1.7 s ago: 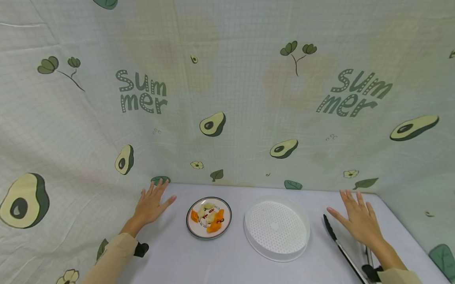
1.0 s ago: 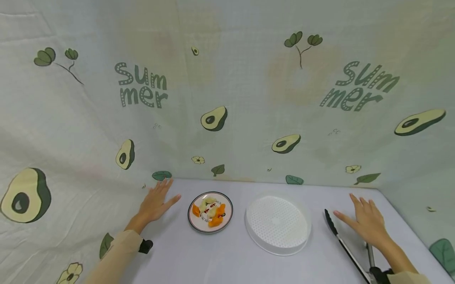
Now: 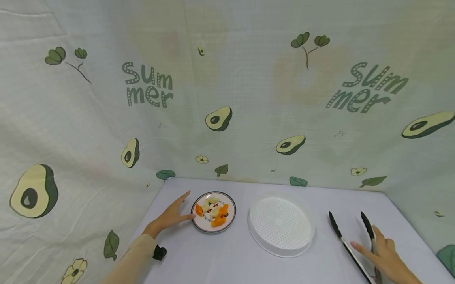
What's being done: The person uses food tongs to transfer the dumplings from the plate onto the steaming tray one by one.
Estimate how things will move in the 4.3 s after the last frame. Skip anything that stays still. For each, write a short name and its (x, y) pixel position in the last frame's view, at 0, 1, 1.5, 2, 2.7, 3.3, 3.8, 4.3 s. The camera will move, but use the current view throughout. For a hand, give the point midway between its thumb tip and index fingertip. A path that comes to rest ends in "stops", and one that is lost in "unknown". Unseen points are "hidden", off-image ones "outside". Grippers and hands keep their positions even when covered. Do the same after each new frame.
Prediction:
metal tongs with black tips: (360, 252) hidden hidden hidden (305, 221) (275, 217) (253, 228) (244, 233)
left hand: (192, 206) (200, 212) stops

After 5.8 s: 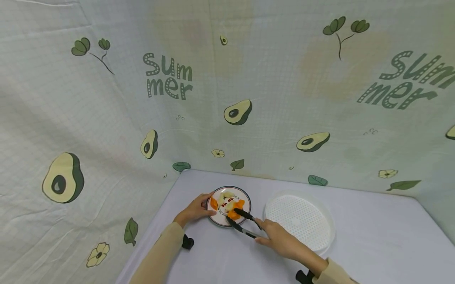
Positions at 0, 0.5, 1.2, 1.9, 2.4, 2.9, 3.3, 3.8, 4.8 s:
metal tongs with black tips: (256, 230) (254, 229) (258, 228) (257, 226) (258, 225) (262, 221) (263, 218) (283, 213) (311, 220)
orange dumpling: (233, 215) (234, 215) (235, 215) (236, 214) (237, 212) (240, 206) (242, 203) (259, 194) (291, 202)
right hand: (256, 233) (255, 233) (259, 233) (258, 231) (259, 229) (263, 225) (265, 222) (285, 216) (314, 222)

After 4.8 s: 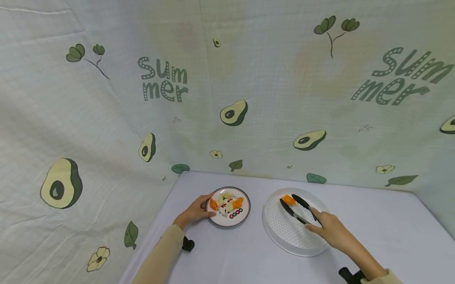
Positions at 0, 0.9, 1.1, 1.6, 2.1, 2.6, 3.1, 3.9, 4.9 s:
metal tongs with black tips: (309, 218) (306, 213) (297, 212) (273, 215) (261, 215) stops
right hand: (312, 220) (310, 216) (301, 214) (275, 216) (263, 219) stops

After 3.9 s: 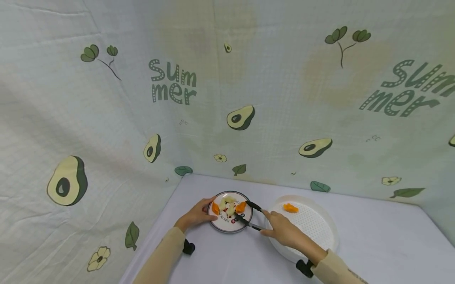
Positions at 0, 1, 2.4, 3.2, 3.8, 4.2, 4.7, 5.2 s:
metal tongs with black tips: (262, 222) (262, 221) (303, 229) (304, 235) (306, 230) (289, 226) (267, 222) (257, 222)
orange dumpling: (240, 207) (240, 205) (278, 207) (280, 215) stops
right hand: (265, 225) (265, 225) (307, 233) (309, 241) (312, 235) (295, 227) (270, 223) (260, 223)

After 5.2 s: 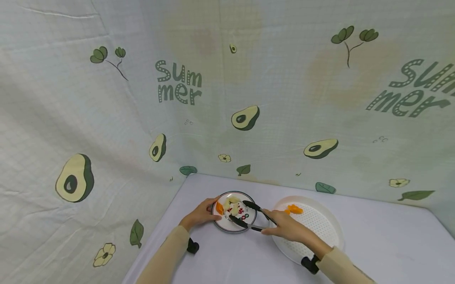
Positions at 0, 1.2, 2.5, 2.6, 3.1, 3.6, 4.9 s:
metal tongs with black tips: (262, 222) (256, 218) (269, 218) (272, 218) (293, 223) (312, 232) (320, 241)
pale cream dumpling: (235, 211) (235, 208) (246, 201) (248, 201) (266, 202) (286, 209) (297, 219)
right hand: (264, 224) (259, 222) (271, 220) (274, 221) (296, 227) (318, 238) (326, 245)

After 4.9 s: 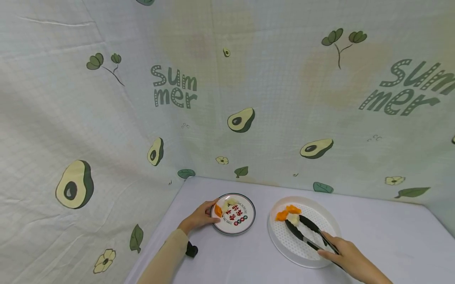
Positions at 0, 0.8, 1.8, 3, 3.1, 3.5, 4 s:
metal tongs with black tips: (318, 241) (316, 233) (270, 211) (255, 209) stops
right hand: (324, 244) (324, 238) (273, 214) (255, 211) (255, 211) (255, 211) (259, 212)

